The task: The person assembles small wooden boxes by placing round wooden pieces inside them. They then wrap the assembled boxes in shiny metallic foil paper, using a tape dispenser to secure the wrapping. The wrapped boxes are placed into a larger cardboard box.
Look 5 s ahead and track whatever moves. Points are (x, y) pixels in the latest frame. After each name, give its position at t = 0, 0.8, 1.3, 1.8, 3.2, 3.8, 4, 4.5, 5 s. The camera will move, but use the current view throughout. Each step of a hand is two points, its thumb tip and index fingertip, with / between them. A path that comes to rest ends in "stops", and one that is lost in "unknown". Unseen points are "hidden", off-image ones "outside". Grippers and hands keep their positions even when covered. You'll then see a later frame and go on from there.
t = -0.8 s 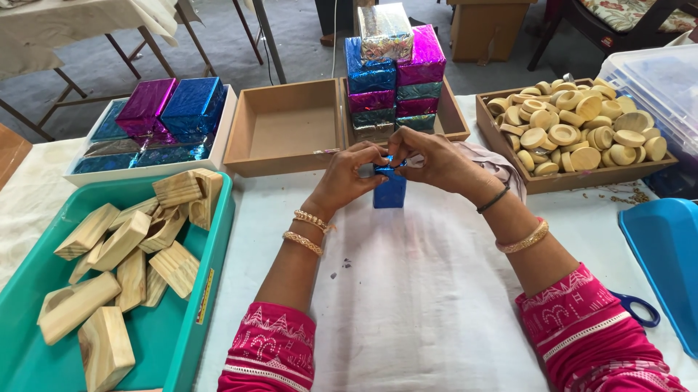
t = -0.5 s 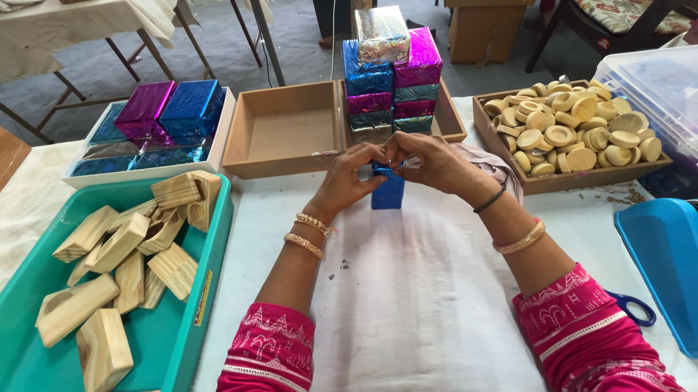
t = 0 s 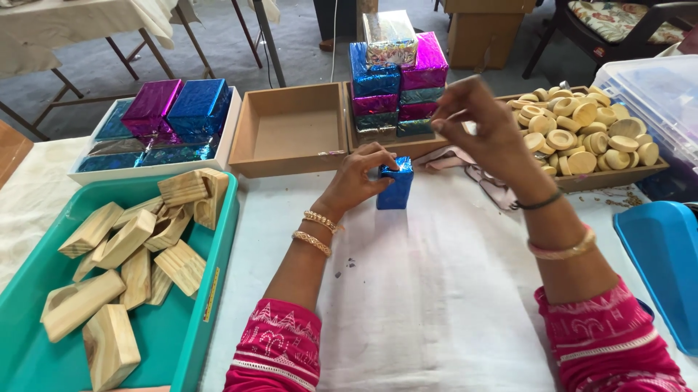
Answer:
left hand: (394, 182)/(397, 169) (394, 184)/(395, 168) (392, 185)/(393, 172) (392, 185)/(394, 171) (390, 184)/(393, 164) (390, 187)/(389, 172) (390, 188)/(389, 171) (390, 186)/(391, 173) (391, 188)/(388, 153)
right hand: (435, 124)/(446, 102) outside outside outside (471, 187)/(473, 186) (394, 166)/(405, 163) (394, 169)/(406, 156) (414, 163)/(408, 156) (418, 146)/(409, 166)

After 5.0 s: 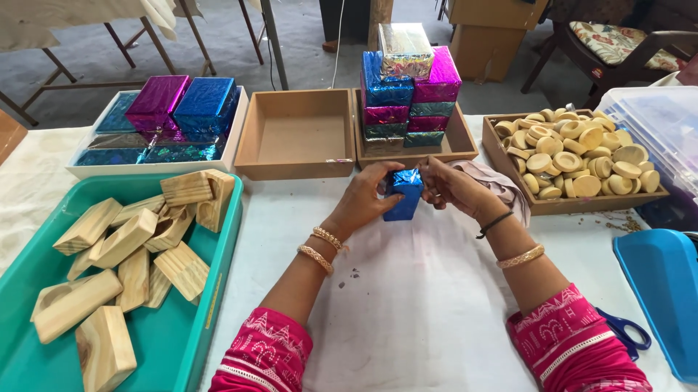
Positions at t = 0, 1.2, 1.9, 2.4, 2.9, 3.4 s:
small blue foil-wrapped box: (402, 195) (339, 122) (274, 129) (277, 123) (265, 120) (265, 120)
left hand: (403, 198)/(403, 162) (334, 134)/(321, 117) (270, 122)/(259, 115) (281, 132)/(290, 129) (300, 140)/(310, 125) (236, 159)/(234, 158)
right hand: (430, 157)/(420, 175) (410, 171)/(398, 180) (402, 182)/(397, 187) (403, 185)/(400, 191) (395, 188)/(395, 190) (414, 178)/(414, 175)

